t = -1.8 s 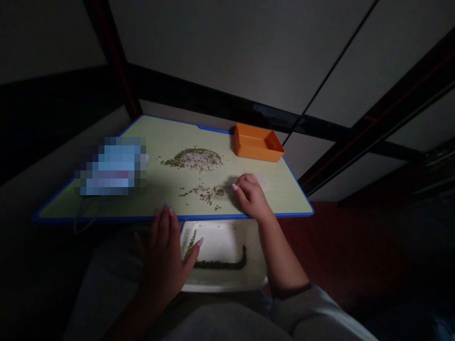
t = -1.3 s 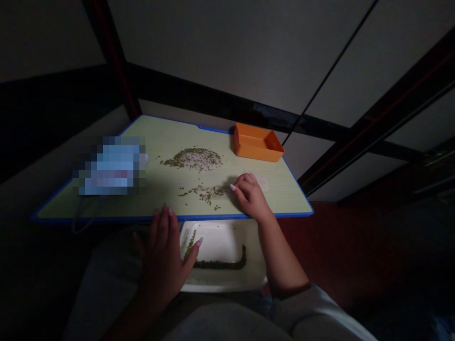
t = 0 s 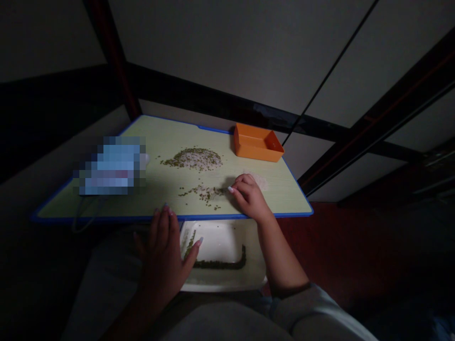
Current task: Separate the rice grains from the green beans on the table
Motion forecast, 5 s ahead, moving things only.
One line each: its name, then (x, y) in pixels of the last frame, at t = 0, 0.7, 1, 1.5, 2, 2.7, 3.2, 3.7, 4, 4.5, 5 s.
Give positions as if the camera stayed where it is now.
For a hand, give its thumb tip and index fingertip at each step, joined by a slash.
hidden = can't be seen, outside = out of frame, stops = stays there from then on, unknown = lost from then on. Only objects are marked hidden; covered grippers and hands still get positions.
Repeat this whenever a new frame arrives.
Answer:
clear plastic triangle ruler: (223, 192) (220, 193) (219, 193) (218, 194) (217, 195) (215, 193) (213, 193) (214, 194) (213, 194) (212, 195) (209, 193)
right hand: (230, 189)/(231, 195) (227, 190)/(228, 196) (227, 190)/(229, 196) (226, 191)/(227, 196) (224, 192)/(225, 197) (223, 189)/(225, 196) (221, 189)/(222, 195) (222, 190)/(223, 195) (221, 190)/(222, 195) (220, 191)/(220, 196) (217, 189)/(219, 194)

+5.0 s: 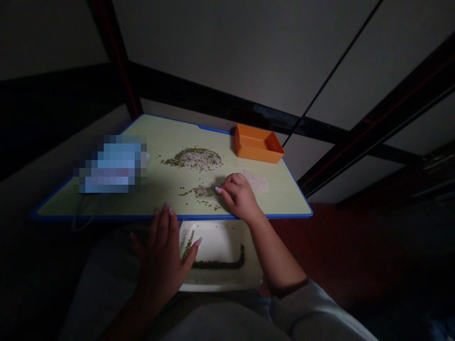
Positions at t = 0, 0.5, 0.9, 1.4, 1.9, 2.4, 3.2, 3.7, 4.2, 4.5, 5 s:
clear plastic triangle ruler: (209, 193) (202, 193) (200, 191) (197, 187) (189, 188) (189, 191) (190, 195) (203, 200) (211, 204) (210, 203) (202, 195)
right hand: (217, 189)/(219, 195) (210, 189)/(212, 193) (207, 189)/(210, 194) (205, 185)/(207, 190) (196, 184)/(201, 189) (197, 185)/(200, 191) (197, 188)/(200, 193) (210, 193)/(213, 199) (219, 196)/(221, 202) (218, 196)/(221, 203) (209, 191)/(211, 196)

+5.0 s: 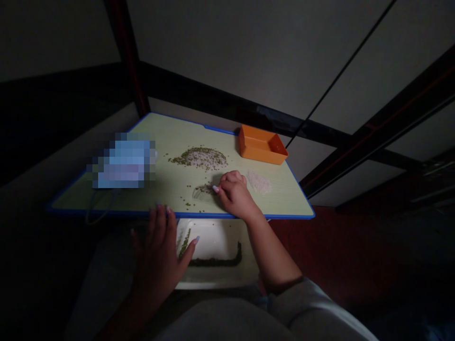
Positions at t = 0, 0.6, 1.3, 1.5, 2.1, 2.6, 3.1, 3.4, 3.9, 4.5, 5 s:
clear plastic triangle ruler: (208, 193) (195, 201) (191, 193) (181, 194) (208, 180) (221, 177) (229, 171) (216, 174) (216, 187) (238, 181) (242, 184)
right hand: (215, 189)/(217, 194) (203, 194)/(206, 198) (200, 192)/(205, 198) (189, 192)/(196, 195) (211, 181)/(215, 186) (223, 180)/(224, 188) (232, 171)/(233, 175) (220, 174)/(221, 178) (219, 184)/(221, 186) (248, 177)/(244, 182) (254, 179)/(250, 181)

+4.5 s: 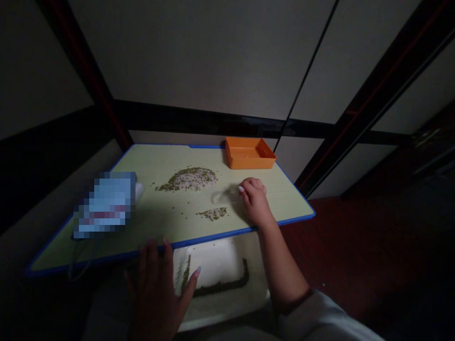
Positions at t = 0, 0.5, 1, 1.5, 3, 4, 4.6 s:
clear plastic triangle ruler: (230, 195) (236, 196) (230, 201) (236, 199) (236, 203) stops
right hand: (240, 189)/(236, 195) (246, 190)/(243, 193) (238, 193)/(237, 197) (246, 192)/(243, 196) (245, 195)/(243, 201) stops

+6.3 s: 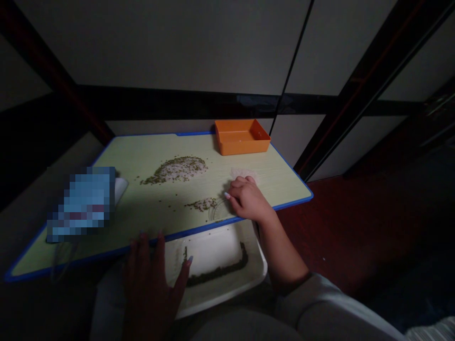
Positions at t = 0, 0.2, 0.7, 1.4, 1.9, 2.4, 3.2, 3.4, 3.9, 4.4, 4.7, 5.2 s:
clear plastic triangle ruler: (220, 207) (219, 208) (218, 208) (213, 202) (207, 212) (232, 232) (245, 257) (240, 255) (244, 252) (248, 238) (230, 200) (204, 185)
left hand: (183, 260)/(160, 234) (181, 260)/(160, 234) (181, 260)/(160, 234) (182, 261)/(160, 235) (184, 260)/(161, 235) (186, 258)/(161, 236) (194, 263)/(172, 240) (196, 264)/(177, 240) (225, 278)/(217, 237) (220, 303)/(234, 287) (220, 307)/(235, 289) (219, 318)/(232, 306)
right hand: (226, 197)/(231, 204) (226, 197)/(231, 205) (225, 197)/(232, 206) (218, 195)/(224, 198) (214, 202)/(219, 207) (244, 218)/(241, 227) (257, 241)/(256, 259) (254, 246)/(251, 259) (258, 244)/(253, 252) (262, 230)/(257, 242) (245, 186)/(238, 206) (212, 166)/(215, 186)

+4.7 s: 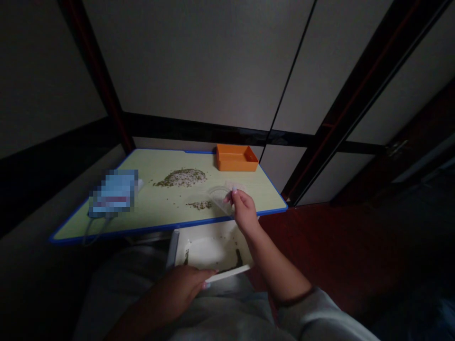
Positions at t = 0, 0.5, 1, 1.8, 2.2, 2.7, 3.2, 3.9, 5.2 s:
clear plastic triangle ruler: (223, 198) (205, 188) (211, 186) (207, 193) (213, 193) (217, 194) (217, 194) (214, 195) (210, 202)
white plastic tray: (210, 253) (205, 258) (202, 256) (202, 258) (205, 262) stops
left hand: (205, 284)/(218, 276) (203, 291)/(214, 288) (203, 284)/(208, 269) (189, 238)/(186, 218) (185, 248)/(174, 226) (185, 249)/(175, 225) (184, 248)/(175, 225) (185, 248)/(175, 225) (187, 249)/(178, 224)
right hand: (234, 188)/(228, 204) (212, 175)/(213, 190) (222, 180)/(220, 192) (220, 187)/(218, 199) (227, 192)/(224, 201) (226, 193)/(225, 198) (227, 192)/(226, 196) (225, 193)/(224, 198) (218, 196)/(220, 202)

